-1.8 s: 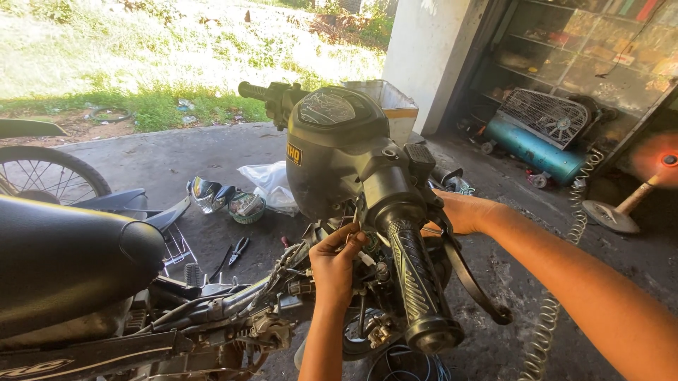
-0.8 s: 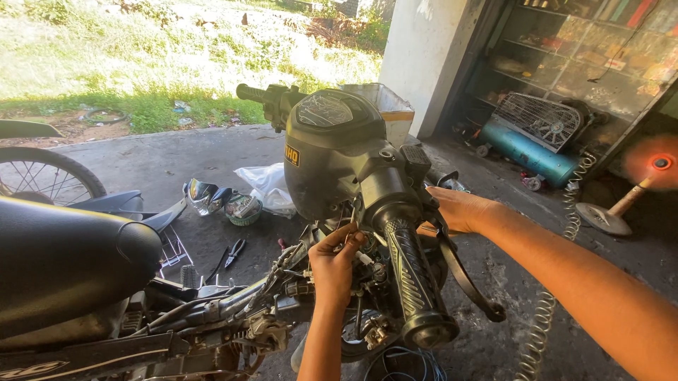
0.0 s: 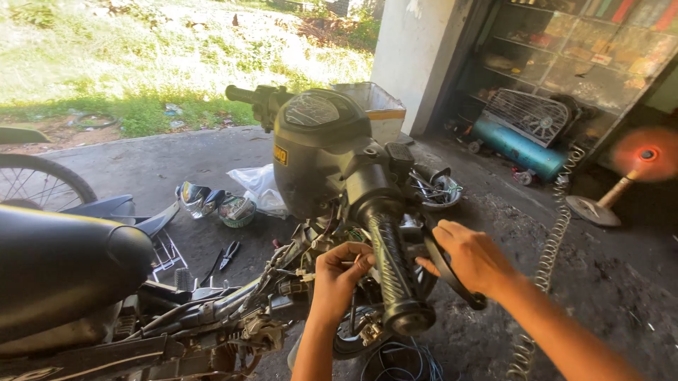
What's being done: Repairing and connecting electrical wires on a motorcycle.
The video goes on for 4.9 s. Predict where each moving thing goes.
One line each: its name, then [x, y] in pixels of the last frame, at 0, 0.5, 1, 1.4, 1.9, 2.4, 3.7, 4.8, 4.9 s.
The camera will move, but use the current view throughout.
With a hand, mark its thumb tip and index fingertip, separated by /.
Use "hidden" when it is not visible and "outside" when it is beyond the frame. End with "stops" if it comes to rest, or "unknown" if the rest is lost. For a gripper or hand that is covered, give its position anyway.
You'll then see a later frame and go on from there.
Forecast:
large metal scissors: [417, 252] [448, 292] [458, 294] [458, 294] [454, 293] [454, 295] [448, 294] [532, 343] [538, 348]
red and black wire with white connector: [368, 265] [411, 297] [416, 302] [413, 302] [413, 303] [406, 303] [400, 311] hidden hidden
left hand: [373, 258]/[375, 254] [423, 288]/[420, 283] [430, 290]/[432, 285] [425, 291]/[426, 285] [425, 287]/[430, 281] [415, 291]/[424, 283] [409, 288]/[418, 290] [390, 290]/[388, 281] [384, 284]/[386, 275]
right hand: [421, 259]/[437, 244] [457, 306]/[473, 289] [464, 304]/[484, 290] [464, 297]/[484, 292] [463, 296]/[482, 292] [462, 297]/[482, 292] [453, 299]/[475, 292] [461, 354]/[458, 318] [411, 347]/[454, 321]

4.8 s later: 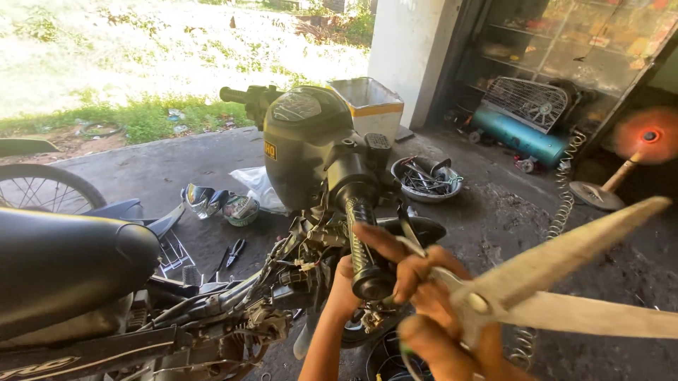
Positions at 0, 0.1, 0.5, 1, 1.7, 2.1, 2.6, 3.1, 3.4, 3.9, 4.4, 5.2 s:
large metal scissors: [482, 303] [478, 302] [591, 185] [432, 306] [416, 304] [407, 293] [402, 295] stops
red and black wire with white connector: hidden hidden [377, 269] [393, 290] [389, 308] [384, 303] [377, 298] [369, 301] [368, 303] [368, 302] [379, 297] [380, 301]
black motorcycle handlebar with speedometer housing: [312, 148] [308, 149] [315, 141] [320, 135] stops
left hand: [379, 275]/[378, 267] [374, 270]/[376, 262] [379, 271]/[380, 267] [394, 290]/[397, 287] [392, 300]/[399, 296] [384, 290]/[391, 286] [379, 288]/[386, 286] [377, 288]/[385, 287] [378, 288]/[384, 288] [382, 287]/[385, 288] [383, 285]/[386, 277] [385, 286]/[385, 282]
right hand: [419, 315]/[420, 285] [371, 307]/[409, 284] [482, 200]/[500, 200] [421, 304]/[430, 310] [410, 309]/[430, 302] [401, 297]/[421, 291] [403, 297]/[414, 285] [393, 294]/[413, 291] stops

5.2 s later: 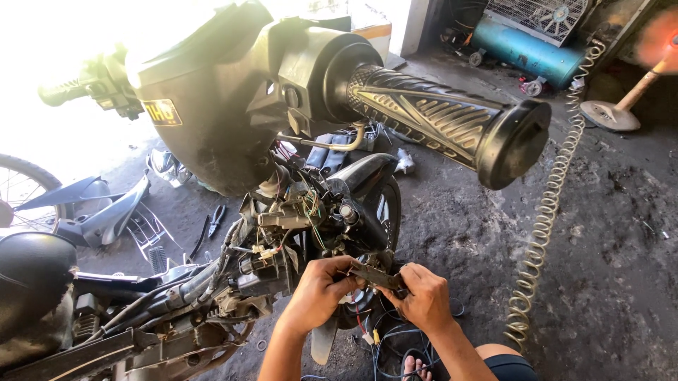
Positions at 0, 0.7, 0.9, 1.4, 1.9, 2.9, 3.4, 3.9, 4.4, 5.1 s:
large metal scissors: [387, 280] [427, 259] [418, 280] [423, 282] [434, 279] [418, 288] [409, 291] [408, 287] [396, 283] [413, 272]
red and black wire with white connector: [357, 302] [358, 303] [370, 297] [381, 294] [379, 308] [387, 293] [389, 293] [384, 293] [382, 295] [388, 292]
left hand: [363, 282]/[363, 277] [366, 288]/[368, 284] [373, 284]/[374, 280] [391, 290]/[390, 284] [369, 275]/[382, 272] [384, 286]/[386, 279] [384, 288]/[385, 282] [383, 282]/[382, 283] [382, 277]/[383, 284] [382, 291]/[384, 281]
right hand: [378, 284]/[403, 280] [412, 260]/[416, 267] [394, 283]/[386, 280] [389, 288]/[386, 279] [400, 287]/[393, 287] [396, 289]/[394, 282] [395, 290]/[396, 281] [388, 290]/[391, 281] [390, 288]/[397, 280] [393, 288]/[392, 287]

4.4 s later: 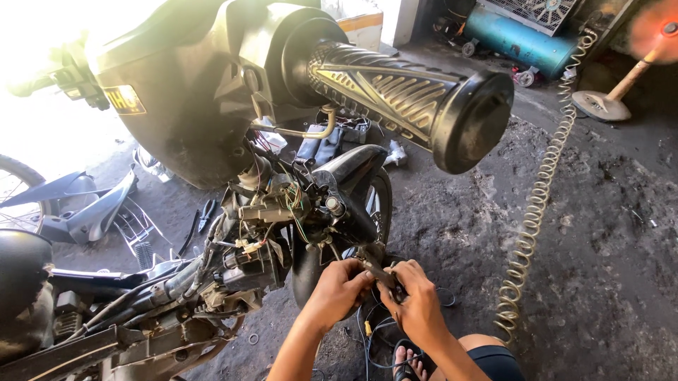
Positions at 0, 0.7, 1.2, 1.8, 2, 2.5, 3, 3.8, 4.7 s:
large metal scissors: [387, 278] [405, 267] [390, 278] [388, 283] [394, 273] [393, 273] [395, 275] [399, 275] [402, 272]
left hand: [373, 273]/[374, 280] [372, 287]/[374, 276] [374, 273]/[381, 278] [367, 282]/[373, 272] [374, 271]/[373, 264] [373, 280]/[373, 271] [373, 279]/[373, 267] [371, 283]/[371, 270] [374, 283]/[372, 274]

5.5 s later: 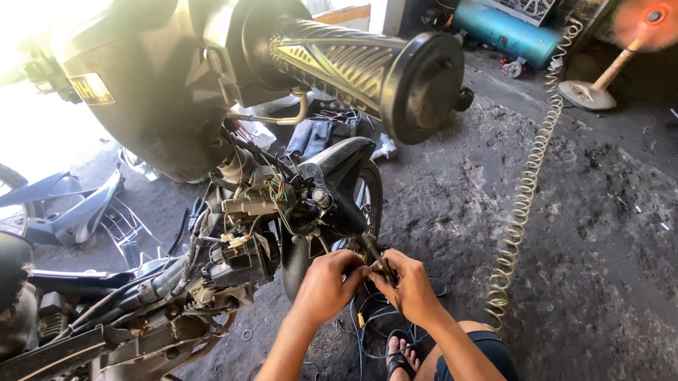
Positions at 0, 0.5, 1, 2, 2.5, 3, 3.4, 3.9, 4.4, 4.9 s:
large metal scissors: [383, 265] [389, 262] [389, 259] [401, 254] [392, 257] [398, 254] [396, 256] [398, 256] [411, 251] [510, 223]
red and black wire with white connector: [367, 273] [366, 273] [366, 271] [380, 293] [379, 297] [377, 293] [384, 290] [391, 288] [395, 289] [364, 259]
left hand: [364, 269]/[361, 264] [361, 275]/[362, 264] [361, 264]/[361, 265] [366, 277]/[364, 268] [366, 285]/[362, 276] [362, 276]/[369, 265] [368, 275]/[368, 270] [373, 275]/[372, 267] [378, 269]/[378, 261] [347, 258]/[341, 249]
right hand: [372, 274]/[380, 272] [371, 274]/[372, 271] [373, 271]/[373, 270] [380, 264]/[373, 269] [374, 273]/[372, 278] [382, 266]/[375, 269] [378, 273]/[373, 274] [382, 272]/[379, 272] [391, 266]/[384, 268] [492, 221]/[495, 236]

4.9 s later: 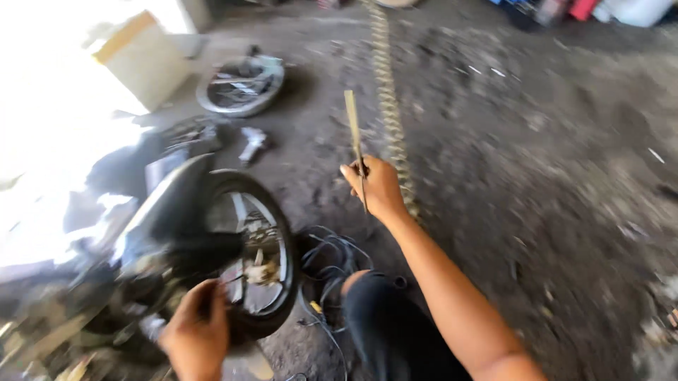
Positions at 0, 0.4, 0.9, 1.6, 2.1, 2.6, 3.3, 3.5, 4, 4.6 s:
large metal scissors: [360, 164] [433, 252] [451, 268] hidden hidden hidden hidden hidden hidden hidden
red and black wire with white connector: [242, 277] [246, 268] [269, 260] [239, 244] [228, 259] [242, 253] [233, 254] [232, 252] [253, 251] [255, 253]
black electrical tape roll: [400, 283] [400, 283] [403, 268] [291, 226] [258, 258] [265, 259] [267, 266] [264, 259] [263, 263] [262, 266]
left hand: [220, 288]/[210, 283] [226, 283]/[224, 282] [254, 274]/[258, 271] [232, 262]/[239, 258] [241, 273]/[248, 268] [245, 275]/[247, 270] [243, 274]/[242, 266] [233, 272]/[240, 261] [239, 273]/[245, 259] [243, 272]/[245, 266]
right hand: [342, 172]/[355, 182] [429, 260]/[438, 259] [404, 274]/[409, 259] [285, 233]/[283, 216] [269, 254]/[269, 247] [268, 276]/[274, 260] [274, 270]/[278, 267] [271, 264]/[274, 263] [268, 268]/[271, 263] [267, 272]/[268, 269]

